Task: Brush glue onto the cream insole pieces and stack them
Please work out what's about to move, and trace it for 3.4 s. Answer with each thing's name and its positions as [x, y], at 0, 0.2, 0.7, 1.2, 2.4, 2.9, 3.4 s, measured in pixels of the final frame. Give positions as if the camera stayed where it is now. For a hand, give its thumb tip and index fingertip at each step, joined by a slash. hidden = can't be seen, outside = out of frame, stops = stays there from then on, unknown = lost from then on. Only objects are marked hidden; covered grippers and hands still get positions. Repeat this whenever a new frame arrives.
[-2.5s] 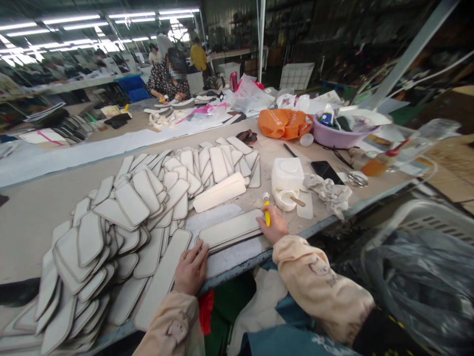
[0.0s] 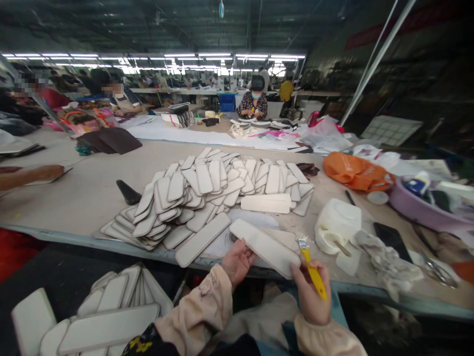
yellow-handled glue brush: [313, 271] [300, 278] [303, 294] [302, 293] [299, 291] [296, 284] [294, 278]
dark-edged cream insole piece: [265, 247] [254, 251] [253, 256] [252, 256] [253, 255] [252, 255] [213, 174]
left hand: [245, 240]/[248, 236] [234, 227]/[237, 225] [233, 230]/[238, 231] [222, 225]/[234, 225] [250, 244]/[252, 240] [248, 242]/[247, 239] [218, 168]/[212, 165]
right hand: [295, 267]/[310, 266] [284, 278]/[296, 275] [289, 287]/[297, 286] [292, 289]/[297, 289] [285, 287]/[293, 285] unknown

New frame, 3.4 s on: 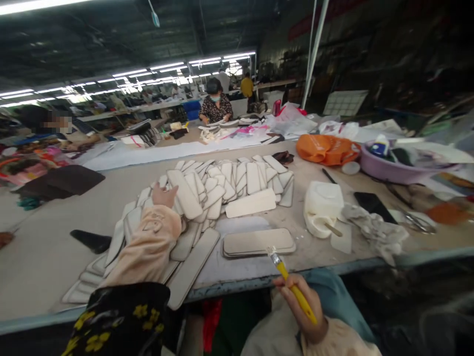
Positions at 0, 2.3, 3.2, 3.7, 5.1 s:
yellow-handled glue brush: [294, 288] hidden [245, 241] [300, 235] [310, 240]
left hand: [186, 188]/[179, 186] [223, 263]/[231, 259] stops

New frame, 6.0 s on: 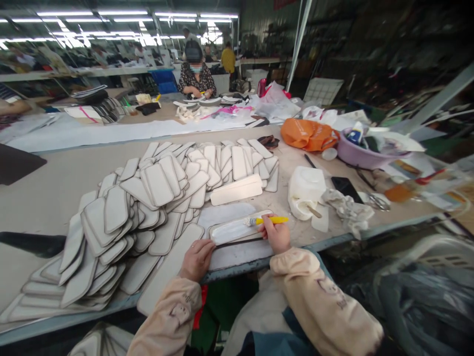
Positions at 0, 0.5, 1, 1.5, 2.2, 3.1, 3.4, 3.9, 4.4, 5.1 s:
yellow-handled glue brush: [267, 221] [294, 217] [294, 223] [289, 229] [292, 227] [293, 226] [285, 220] stops
thin cream insole strip: [236, 189] [236, 189] [236, 189] [236, 189] [238, 202] [244, 229] stops
left hand: [213, 249]/[216, 245] [212, 248]/[216, 244] [212, 248]/[216, 244] [209, 207]/[204, 205] unknown
right hand: [264, 215]/[262, 220] [289, 211]/[285, 215] [287, 218]/[283, 222] [284, 232]/[279, 224] [286, 230]/[281, 223] [280, 226]/[286, 225] [275, 221]/[279, 219] [272, 220]/[277, 218] stops

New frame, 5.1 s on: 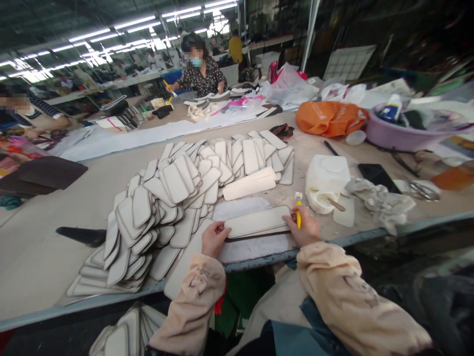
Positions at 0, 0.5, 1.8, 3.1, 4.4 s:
yellow-handled glue brush: [298, 213] [275, 225] [309, 218] [398, 289] [374, 268]
dark-edged cream insole piece: [257, 222] [256, 221] [255, 223] [344, 291] [322, 261]
thin cream insole strip: [257, 222] [255, 222] [252, 221] [311, 256] [304, 247]
left hand: [229, 228]/[224, 224] [230, 227]/[224, 224] [215, 215]/[211, 214] [269, 228]/[273, 219] [245, 219]/[252, 211]
right hand: [285, 216]/[291, 212] [273, 229]/[269, 227] [293, 220]/[301, 217] [365, 278]/[380, 273] [345, 258]/[360, 256]

